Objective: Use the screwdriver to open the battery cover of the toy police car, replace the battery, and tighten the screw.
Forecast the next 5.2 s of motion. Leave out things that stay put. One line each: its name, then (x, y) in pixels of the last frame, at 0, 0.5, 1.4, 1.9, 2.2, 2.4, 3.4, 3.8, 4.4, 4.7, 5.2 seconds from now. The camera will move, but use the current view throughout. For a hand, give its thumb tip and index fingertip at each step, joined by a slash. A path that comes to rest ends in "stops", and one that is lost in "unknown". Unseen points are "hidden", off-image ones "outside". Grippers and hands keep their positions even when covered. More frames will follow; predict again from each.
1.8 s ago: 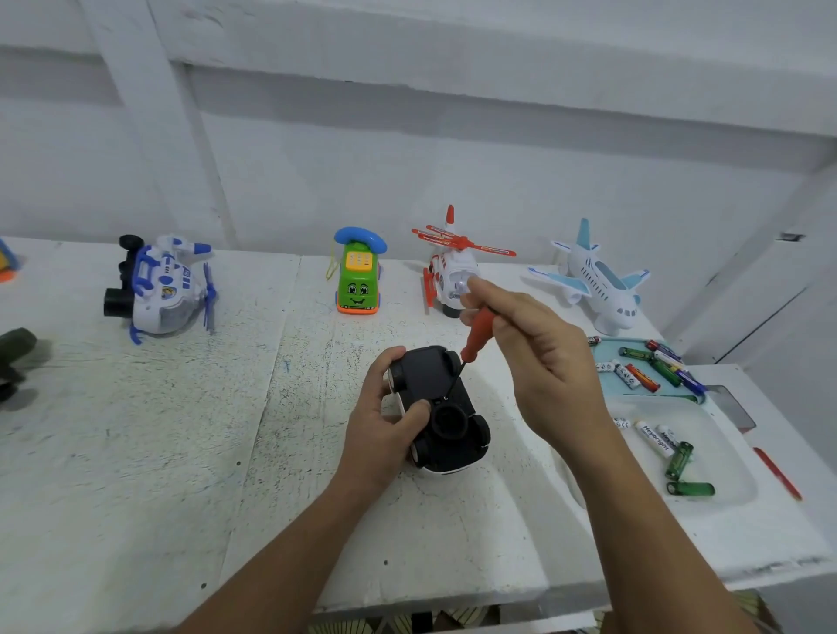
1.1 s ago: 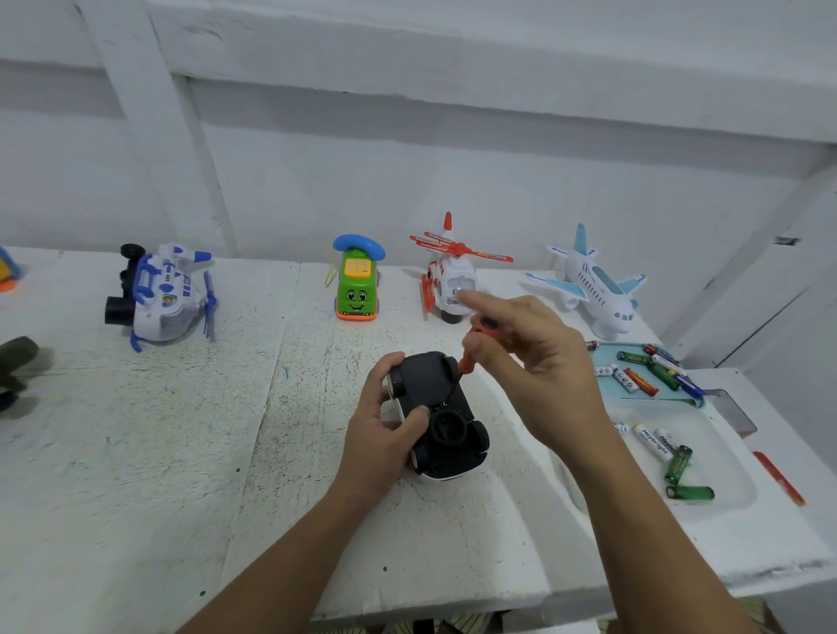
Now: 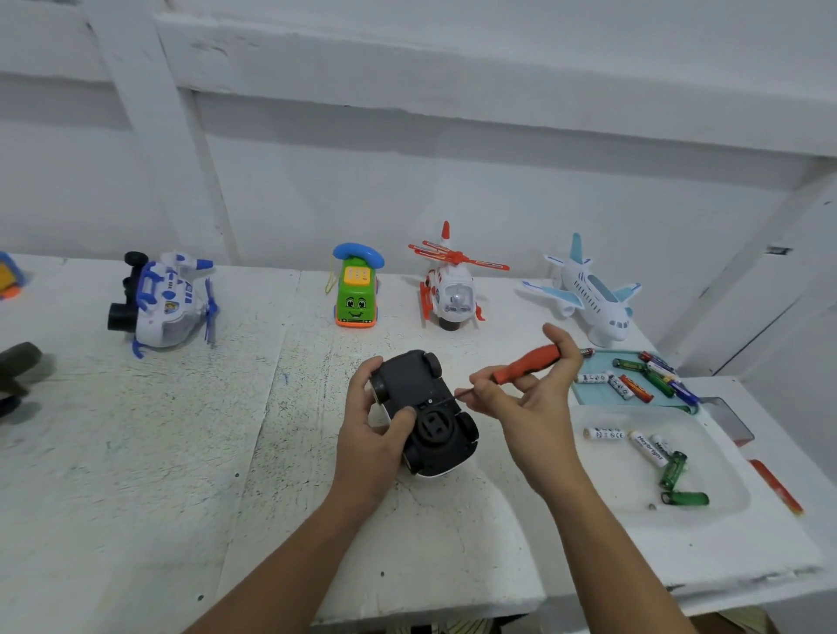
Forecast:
red-handled screwdriver: (510, 373) (501, 389) (493, 390) (499, 394) (500, 394) (513, 379) (473, 367) (470, 370) stops
right hand: (483, 380)/(537, 323) (465, 398)/(527, 356) (466, 397)/(523, 367) (473, 395)/(531, 372) (472, 393)/(531, 360) (487, 376)/(551, 331) (492, 358)/(486, 302) (502, 348)/(481, 305) (467, 352)/(462, 317) (482, 348)/(461, 320) (472, 354)/(464, 321)

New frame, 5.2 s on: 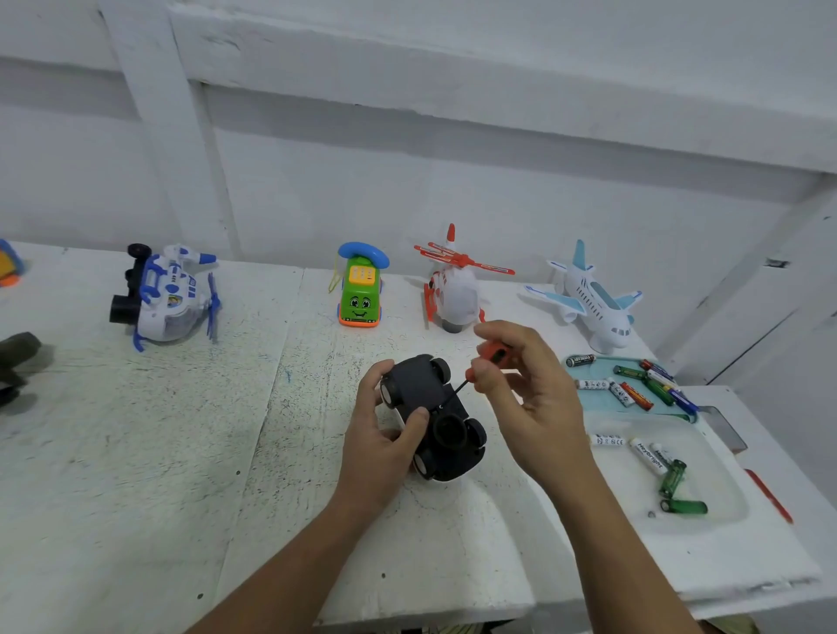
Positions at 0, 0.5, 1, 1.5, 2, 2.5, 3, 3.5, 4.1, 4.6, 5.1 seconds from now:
black and white toy police car: (434, 417) (428, 411) (425, 408) (422, 408) (422, 410) (435, 414) (435, 412) (448, 420) (567, 400) (635, 414) (664, 432)
red-handled screwdriver: (473, 373) (512, 373) (503, 391) (501, 391) (496, 391) (495, 377) (535, 360) (516, 409) (660, 364) (724, 389) (762, 423)
black battery cover: (420, 383) (420, 383) (420, 383) (420, 383) (420, 383) (420, 383) (484, 358) (486, 409) stops
left hand: (424, 406)/(402, 360) (416, 406)/(389, 361) (411, 401)/(383, 360) (413, 402)/(383, 361) (406, 404)/(381, 360) (421, 405)/(401, 360) (420, 408)/(398, 358) (434, 415)/(413, 359) (554, 389)/(532, 331) (626, 408)/(591, 347) (659, 433)/(663, 362)
right hand: (482, 358)/(476, 325) (490, 371)/(543, 328) (473, 394)/(533, 363) (472, 394)/(530, 365) (468, 390)/(524, 364) (462, 377)/(489, 335) (501, 368)/(529, 321) (502, 392)/(522, 348) (623, 375)/(703, 323) (685, 393)/(769, 355) (725, 416)/(792, 388)

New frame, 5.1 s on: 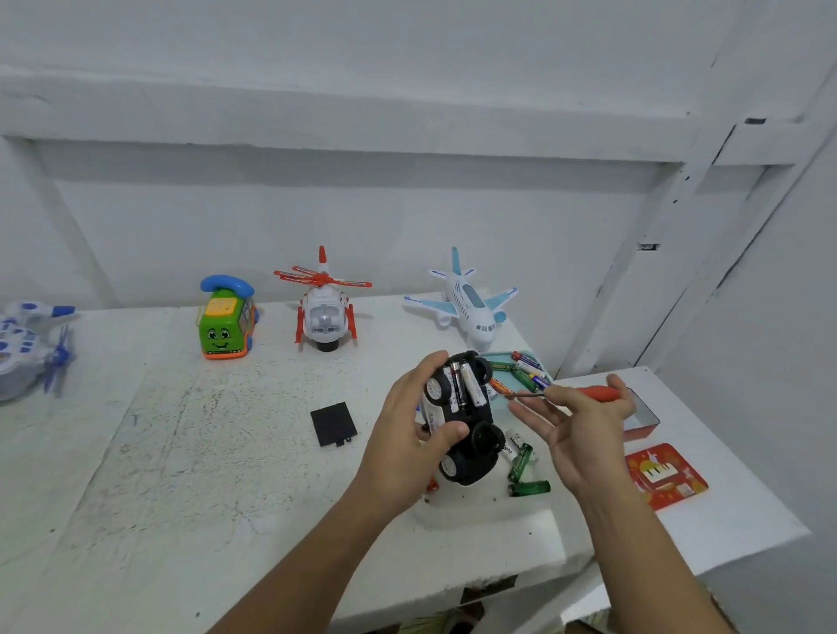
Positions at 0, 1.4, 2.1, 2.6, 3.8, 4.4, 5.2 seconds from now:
black and white toy police car: (460, 417) (464, 422) (465, 425) (467, 420) (462, 415) (391, 380) (337, 372)
red-handled screwdriver: (575, 395) (537, 346) (549, 352) (565, 374) (578, 397) (509, 342) (400, 372)
left hand: (465, 419)/(447, 350) (462, 420)/(449, 351) (464, 424)/(455, 357) (468, 420)/(450, 349) (458, 409)/(441, 344) (376, 373)/(351, 321) (321, 364)/(308, 314)
right hand: (541, 393)/(600, 357) (513, 347)/(574, 306) (524, 357)/(578, 313) (538, 379)/(600, 335) (549, 389)/(606, 357) (491, 342)/(514, 317) (386, 373)/(393, 338)

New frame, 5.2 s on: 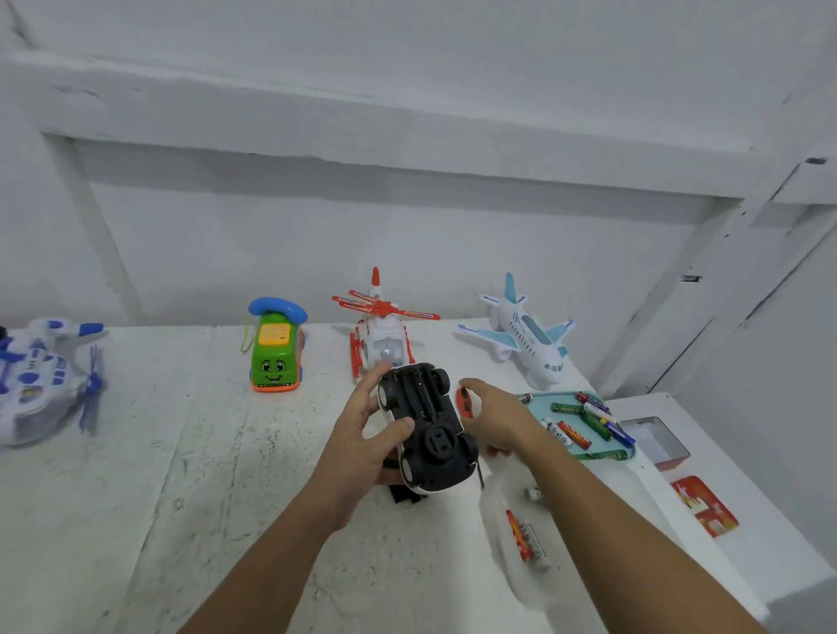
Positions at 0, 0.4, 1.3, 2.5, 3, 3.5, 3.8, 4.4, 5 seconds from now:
black and white toy police car: (428, 427) (442, 428) (481, 411) (516, 405) (514, 406) (509, 409) (509, 410) (530, 413) (530, 403)
red-handled screwdriver: (467, 414) hidden hidden (478, 471) stops
orange battery: (574, 434) (574, 434) (475, 365) (510, 376) stops
green battery: (566, 408) hidden hidden hidden (555, 390) (516, 369) (515, 370) (535, 375) (537, 374)
left hand: (409, 418)/(393, 358) (427, 418)/(413, 360) (468, 399)/(444, 343) (499, 397)/(478, 344) (499, 399)/(475, 346) (503, 402)/(477, 345) (500, 402)/(474, 345) (516, 402)/(492, 348) (515, 396)/(492, 346)
right hand: (458, 418)/(460, 376) (570, 406)/(544, 394) (470, 372)/(474, 350) (563, 395)/(557, 385) (557, 394)/(550, 388) (508, 370)/(504, 363) (507, 371)/(499, 356) (525, 381)/(514, 363) (608, 420)/(585, 411)

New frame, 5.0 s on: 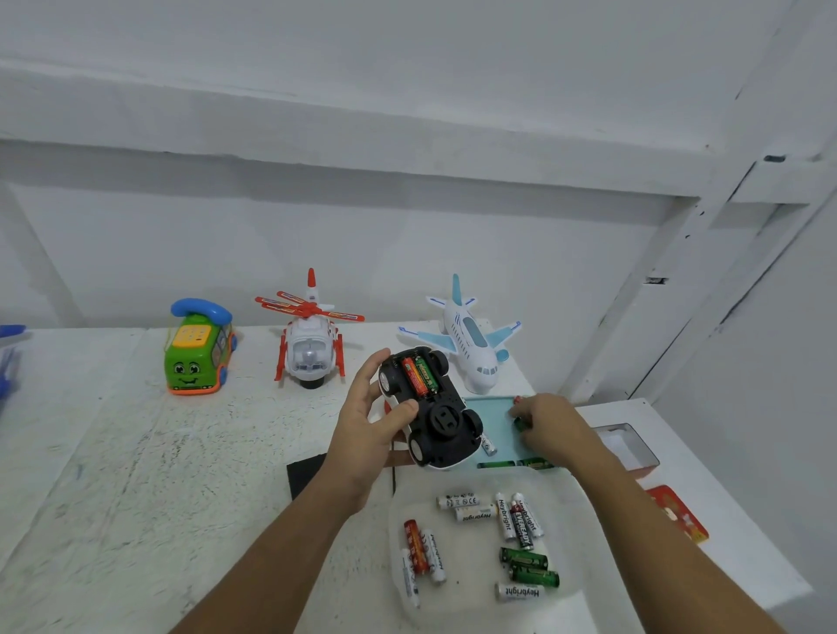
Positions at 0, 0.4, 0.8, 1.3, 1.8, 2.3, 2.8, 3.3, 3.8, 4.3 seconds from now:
black and white toy police car: (430, 407) (428, 411) (416, 417) (374, 426) (309, 441) (214, 457) (189, 467) (172, 475) (179, 472) (181, 469)
black battery cover: (305, 476) (305, 476) (305, 476) (305, 476) (305, 476) (305, 476) (301, 479) (183, 441) (186, 437) (173, 433)
green battery: (522, 424) (498, 399) (421, 377) (360, 392) (299, 402) (204, 432) (204, 432) hidden hidden hidden
left hand: (416, 399)/(393, 347) (414, 402)/(389, 348) (412, 415)/(379, 347) (372, 429)/(337, 352) (307, 448)/(273, 369) (201, 477)/(173, 399) (179, 489)/(149, 409) (179, 494)/(140, 411) (182, 495)/(147, 410) (178, 489)/(140, 411)
right hand: (536, 426)/(518, 416) (502, 409)/(493, 385) (425, 382)/(410, 355) (364, 391)/(348, 375) (299, 414)/(283, 393) (277, 442)/(261, 430) (287, 498)/(290, 465) (179, 451)/(191, 414) (174, 447)/(190, 409) (213, 429)/(175, 416)

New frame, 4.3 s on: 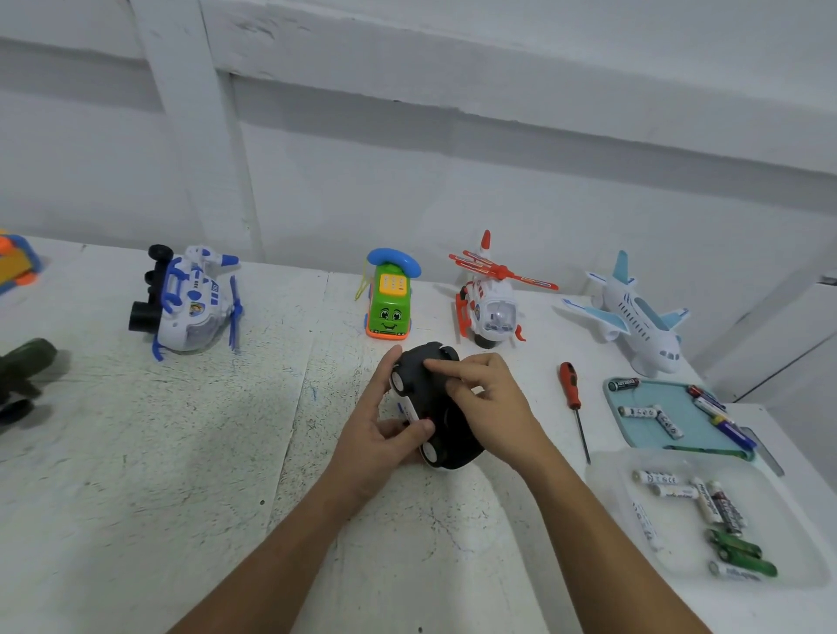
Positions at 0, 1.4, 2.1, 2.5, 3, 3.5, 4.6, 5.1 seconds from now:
red-handled screwdriver: (574, 403) (523, 313) (501, 324) (491, 333) (488, 335) (483, 344) (504, 397) (497, 418)
left hand: (427, 423)/(401, 350) (422, 416)/(391, 345) (422, 414)/(390, 344) (422, 414)/(389, 345) (423, 414)/(390, 344) (422, 413)/(390, 344) (406, 412)/(380, 347) (407, 412)/(379, 343)
right hand: (450, 375)/(421, 359) (516, 324)/(549, 275) (491, 333)/(526, 284) (484, 341)/(520, 292) (479, 330)/(489, 293) (487, 333)/(487, 287) (497, 401)/(497, 358) (483, 410)/(485, 368)

